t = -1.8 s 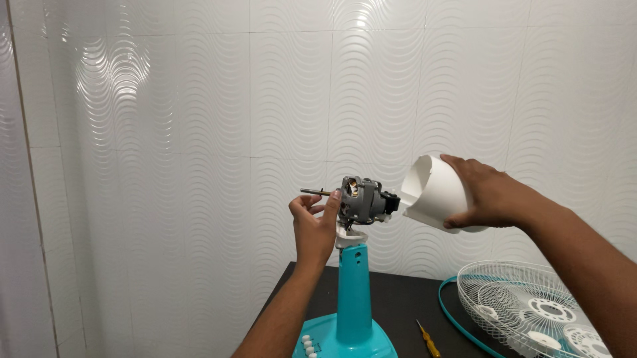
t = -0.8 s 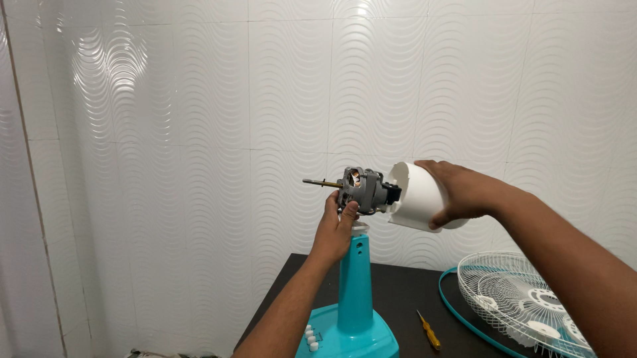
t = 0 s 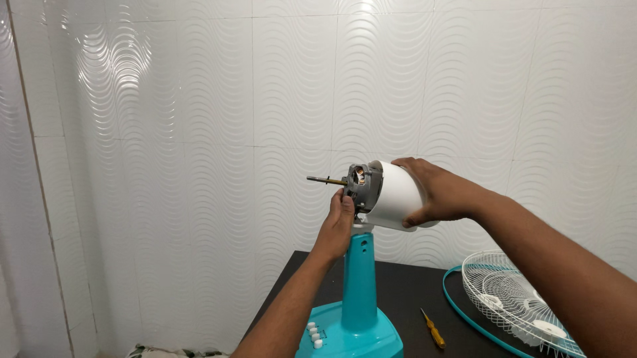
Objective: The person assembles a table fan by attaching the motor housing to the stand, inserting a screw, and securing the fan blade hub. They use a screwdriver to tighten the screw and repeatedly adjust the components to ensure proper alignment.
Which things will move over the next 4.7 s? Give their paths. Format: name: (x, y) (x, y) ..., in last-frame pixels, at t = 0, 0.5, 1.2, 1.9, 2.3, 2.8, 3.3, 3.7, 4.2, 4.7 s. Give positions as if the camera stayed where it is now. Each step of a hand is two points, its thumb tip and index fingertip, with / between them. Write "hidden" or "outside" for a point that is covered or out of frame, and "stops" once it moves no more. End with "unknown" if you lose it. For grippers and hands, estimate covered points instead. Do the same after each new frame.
teal fan stand with exposed motor: (360, 259) (360, 260) (346, 264) (294, 256) (265, 295) (268, 308) (269, 318) (268, 317) (287, 310) (288, 313)
white cup-shaped motor housing: (397, 196) (430, 232) (435, 275) stops
round white slotted motor cover plate: (594, 331) (594, 331) (594, 331) (594, 331) (594, 331) (594, 331) (594, 331) (604, 338) (590, 287) (476, 274)
left hand: (346, 197)/(344, 189) (360, 211)/(360, 209) (365, 214)/(354, 208) (341, 208)/(329, 201) (355, 290)/(342, 257) (352, 322)/(339, 296) (346, 341)/(348, 303) (349, 337)/(349, 304) (371, 348)/(368, 316) (381, 346)/(381, 305)
right hand: (405, 229)/(390, 164) (421, 252)/(446, 189) (417, 284)/(469, 272) (420, 317)/(432, 303) outside/(445, 346) (457, 357)/(462, 354) (550, 316)/(554, 312) (588, 348)/(622, 317) (622, 287)/outside (487, 307)/(490, 298)

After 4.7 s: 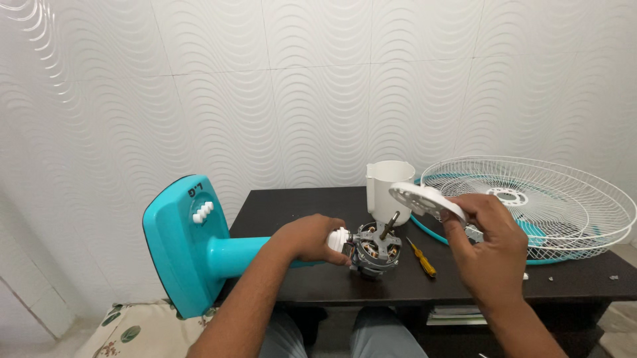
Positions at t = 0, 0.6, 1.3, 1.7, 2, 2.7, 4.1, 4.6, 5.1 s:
round white slotted motor cover plate: (426, 202) (388, 219) (375, 239) (373, 246) (375, 252) (390, 271) (386, 270) stops
left hand: (347, 267)/(345, 229) (343, 267)/(343, 231) (343, 269)/(342, 232) (343, 274)/(342, 228) (336, 265)/(345, 227) (325, 282)/(343, 258) (336, 292)/(345, 249) stops
right hand: (446, 213)/(449, 204) (420, 226)/(406, 215) (372, 256)/(374, 221) (376, 279)/(359, 206) (373, 284)/(360, 232) (371, 319)/(378, 245) (375, 315)/(388, 228) stops

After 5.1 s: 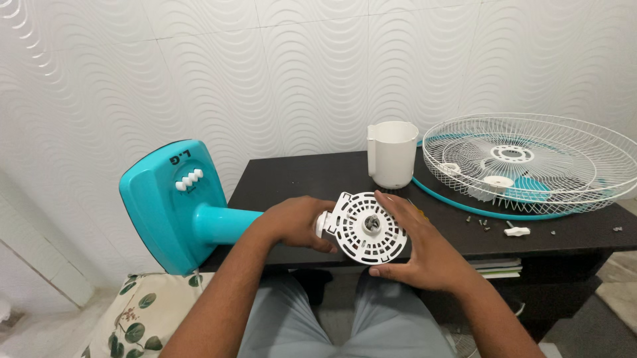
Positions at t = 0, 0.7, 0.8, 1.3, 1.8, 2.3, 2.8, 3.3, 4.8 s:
small metal screw: hidden hidden hidden hidden hidden (441, 222) hidden hidden (393, 229)
left hand: (330, 254)/(341, 214) (329, 254)/(341, 214) (326, 253)/(341, 213) (328, 255)/(339, 215) (328, 254)/(339, 215) (329, 264)/(338, 214) (320, 266)/(340, 213) (342, 207)/(345, 212) (347, 218)/(341, 222)
right hand: (372, 276)/(379, 193) (371, 279)/(385, 189) (377, 279)/(395, 185) (494, 218)/(497, 207) (481, 224)/(487, 222) (443, 217)/(442, 213) (383, 259)/(404, 230) (388, 254)/(400, 230) (396, 238)/(398, 229)

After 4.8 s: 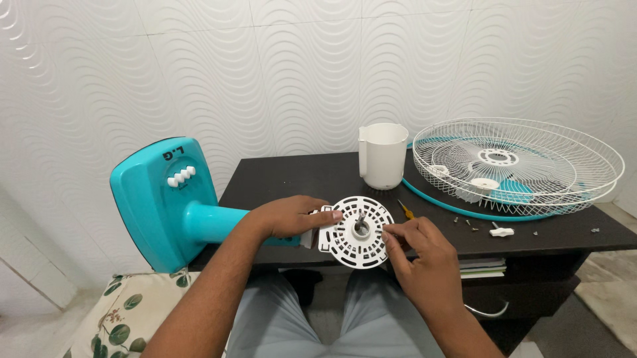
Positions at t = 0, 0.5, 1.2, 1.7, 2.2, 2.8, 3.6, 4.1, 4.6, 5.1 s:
left hand: (339, 217)/(333, 221) (341, 219)/(330, 225) (337, 219)/(329, 224) (341, 215)/(332, 218) (340, 214)/(329, 220) (341, 212)/(327, 223) (339, 205)/(330, 219) stops
right hand: (387, 236)/(389, 228) (383, 238)/(385, 230) (387, 230)/(387, 220) (379, 238)/(378, 227) (381, 237)/(380, 225) (380, 235)/(382, 223) (379, 231)/(380, 222) (372, 236)/(375, 225) (395, 217)/(400, 211) (406, 236)/(408, 228)

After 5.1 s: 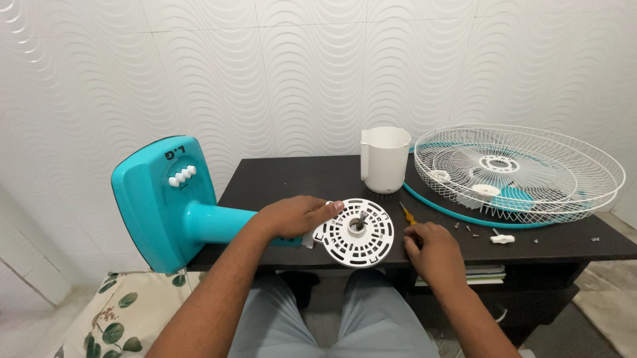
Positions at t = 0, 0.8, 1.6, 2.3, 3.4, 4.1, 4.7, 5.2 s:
teal fan stand with exposed motor: (231, 225) (233, 224) (235, 224) (234, 222) (227, 225) (228, 193) (238, 149) (262, 158)
round white slotted motor cover plate: (355, 233) (363, 220) (371, 212) (507, 146) (508, 179) stops
white wing knob bolt: (502, 239) (502, 239) (502, 239) (502, 239) (502, 239) (498, 237) (493, 232) (486, 231)
left hand: (341, 205)/(333, 215) (331, 191)/(324, 216) (332, 195)/(323, 213) (338, 196)/(333, 213) (341, 239)/(331, 222) (294, 117)/(276, 114) (179, 60)/(190, 78) (248, 85)/(246, 97)
right hand: (407, 240)/(409, 233) (390, 216)/(390, 211) (411, 208)/(408, 197) (532, 153)/(544, 150) (548, 192)/(547, 196) (495, 243)/(499, 232) (495, 238)/(496, 233) (486, 237)/(493, 232)

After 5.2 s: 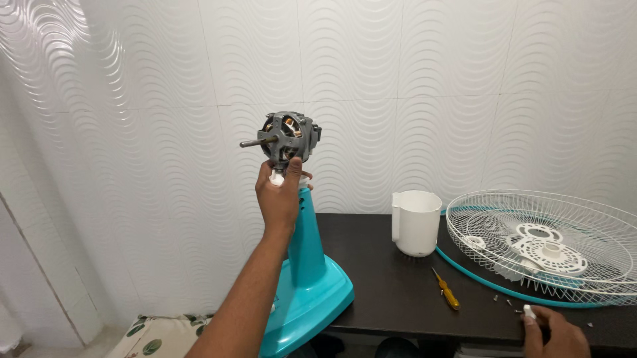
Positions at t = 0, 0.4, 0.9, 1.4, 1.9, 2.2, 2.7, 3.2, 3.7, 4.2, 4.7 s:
white wing knob bolt: (529, 312) (506, 311) (353, 255) (318, 212) (313, 212) (315, 205) (314, 212) stops
left hand: (298, 158)/(293, 166) (304, 160)/(301, 168) (314, 177)/(318, 177) (311, 180)/(318, 178) (311, 177)/(318, 176) (308, 178)/(315, 176) (308, 178)/(316, 177) (308, 179)/(316, 177) (307, 181)/(316, 178) (310, 179)/(317, 178) (298, 175)/(318, 179)
right hand: (528, 318)/(536, 313) (509, 316)/(512, 310) (360, 258)/(357, 256) (322, 212)/(318, 210) (318, 209)/(317, 201) (323, 209)/(328, 220) (320, 226)/(309, 206) (316, 211)/(321, 227) (323, 212)/(321, 198) (314, 210)/(322, 223) (319, 197)/(313, 215)

